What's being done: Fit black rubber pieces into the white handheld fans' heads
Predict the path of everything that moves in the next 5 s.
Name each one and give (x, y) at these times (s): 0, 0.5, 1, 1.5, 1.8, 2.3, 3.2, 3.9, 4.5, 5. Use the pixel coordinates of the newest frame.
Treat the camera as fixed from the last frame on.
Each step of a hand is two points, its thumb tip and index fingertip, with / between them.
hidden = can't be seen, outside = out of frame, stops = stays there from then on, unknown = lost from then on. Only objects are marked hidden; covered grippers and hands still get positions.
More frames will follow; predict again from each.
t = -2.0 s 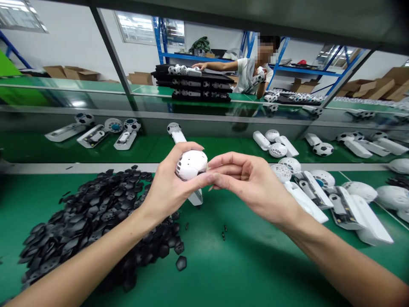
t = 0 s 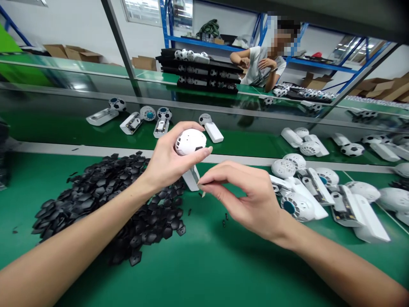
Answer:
white handheld fan: (190, 153) (187, 153) (188, 161) (208, 192) (206, 195) (205, 192) (191, 149) (186, 157) (187, 177) (185, 181)
black rubber piece: hidden (216, 194) (217, 192) (205, 174) hidden hidden hidden hidden hidden hidden
left hand: (215, 150)/(203, 135) (211, 146)/(194, 136) (212, 142)/(194, 138) (217, 144)/(202, 158) (222, 149)/(207, 163) (229, 148)/(213, 165) (217, 147)/(201, 138) (201, 136)/(197, 155) (210, 176)/(204, 181) (215, 174)/(210, 187)
right hand: (204, 184)/(196, 191) (230, 206)/(209, 220) (229, 193)/(214, 212) (203, 173)/(206, 177) (197, 181)/(214, 180) (202, 177)/(219, 176) (190, 231)/(192, 239) (199, 172)/(211, 174) (189, 204)/(216, 190) (185, 196)/(226, 182)

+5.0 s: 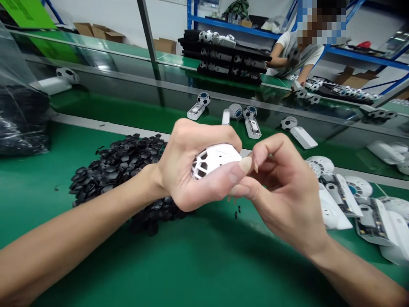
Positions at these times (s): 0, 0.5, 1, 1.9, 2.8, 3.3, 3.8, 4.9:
white handheld fan: (217, 164) (210, 150) (207, 142) (212, 114) (240, 112) (219, 99) (211, 93) (210, 103)
black rubber piece: hidden hidden (190, 208) (234, 154) hidden hidden hidden hidden
right hand: (220, 178)/(259, 171) (190, 211)/(192, 205) (190, 207)/(193, 205) (227, 157)/(231, 149) (233, 146)/(238, 151) (208, 182)/(207, 190) (193, 209)/(196, 208) (204, 203)/(194, 203)

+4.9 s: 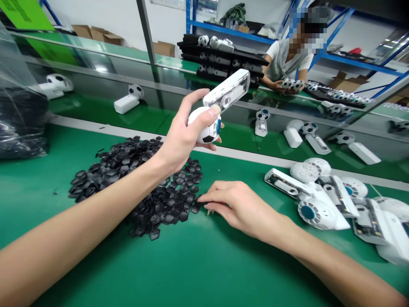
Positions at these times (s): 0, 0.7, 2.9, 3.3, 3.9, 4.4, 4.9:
white handheld fan: (214, 107) (227, 106) hidden (236, 106) (208, 105) stops
white handheld fan: (307, 205) (307, 205) (307, 205) (307, 205) (279, 171) (216, 94) (189, 109)
black rubber piece: (199, 203) (236, 164) hidden hidden hidden hidden hidden
left hand: (226, 108)/(211, 94) (233, 123)/(216, 108) unknown
right hand: (206, 205)/(196, 205) (229, 168)/(234, 167) unknown

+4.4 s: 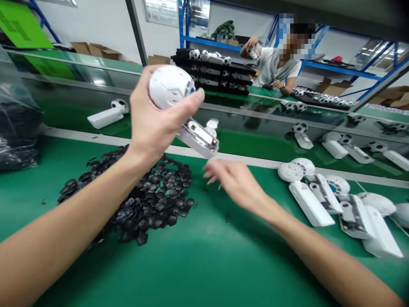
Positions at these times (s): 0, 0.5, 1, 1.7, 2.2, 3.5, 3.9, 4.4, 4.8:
white handheld fan: (181, 106) (164, 118) (191, 142) (214, 164) (214, 151) (189, 149) (207, 173) (207, 178) (207, 180)
black rubber piece: hidden hidden (218, 159) (221, 148) hidden hidden hidden hidden hidden
black rubber piece: hidden hidden hidden hidden hidden hidden (209, 158) (205, 165) (205, 165)
left hand: (214, 96)/(185, 83) (202, 105)/(177, 100) (218, 131)/(201, 124) (230, 135)/(214, 138) (232, 149)/(214, 137) (206, 128)/(194, 128) (209, 139)/(206, 143) (216, 140)/(207, 151) (218, 138)/(209, 149)
right hand: (207, 163)/(203, 170) (192, 200)/(196, 199) (213, 165)/(215, 162) (217, 149)/(223, 149) (211, 152)/(223, 159) (203, 189)/(200, 196) (207, 156)/(214, 159) (206, 164)/(213, 173) (203, 167)/(213, 176)

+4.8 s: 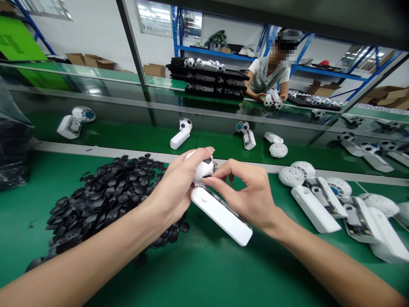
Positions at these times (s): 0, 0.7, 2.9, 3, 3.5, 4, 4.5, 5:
white handheld fan: (210, 196) (208, 189) hidden (216, 142) (221, 149) (209, 142) (196, 134) (185, 128)
black rubber piece: hidden hidden (234, 156) (242, 150) (223, 165) hidden hidden hidden
left hand: (219, 148)/(209, 160) (231, 149)/(216, 151) unknown
right hand: (204, 179)/(215, 189) (202, 175)/(224, 176) (229, 158)/(231, 160) (238, 150)/(239, 152) (223, 166)/(224, 170) (231, 161)/(224, 159) (191, 220)/(188, 221) (182, 219)/(182, 217)

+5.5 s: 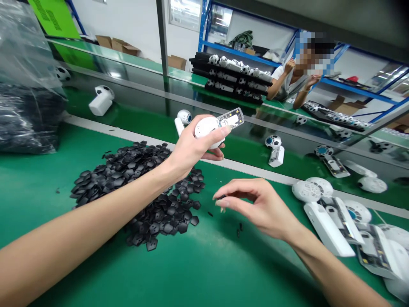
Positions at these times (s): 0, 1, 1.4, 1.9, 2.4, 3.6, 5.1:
white handheld fan: (216, 128) (236, 142) (242, 141) (241, 140) (229, 132) (222, 132) hidden
black rubber piece: (219, 198) (251, 162) hidden hidden hidden hidden hidden
left hand: (234, 130)/(218, 125) (237, 145)/(238, 151) (248, 158)/(244, 156) (251, 159)/(243, 155) (240, 142)/(227, 138) (226, 120)/(218, 120) unknown
right hand: (213, 201)/(213, 201) (246, 165)/(249, 166) (236, 170)/(242, 172) (239, 167)/(241, 170) (223, 187)/(216, 188) (231, 173)/(227, 167) unknown

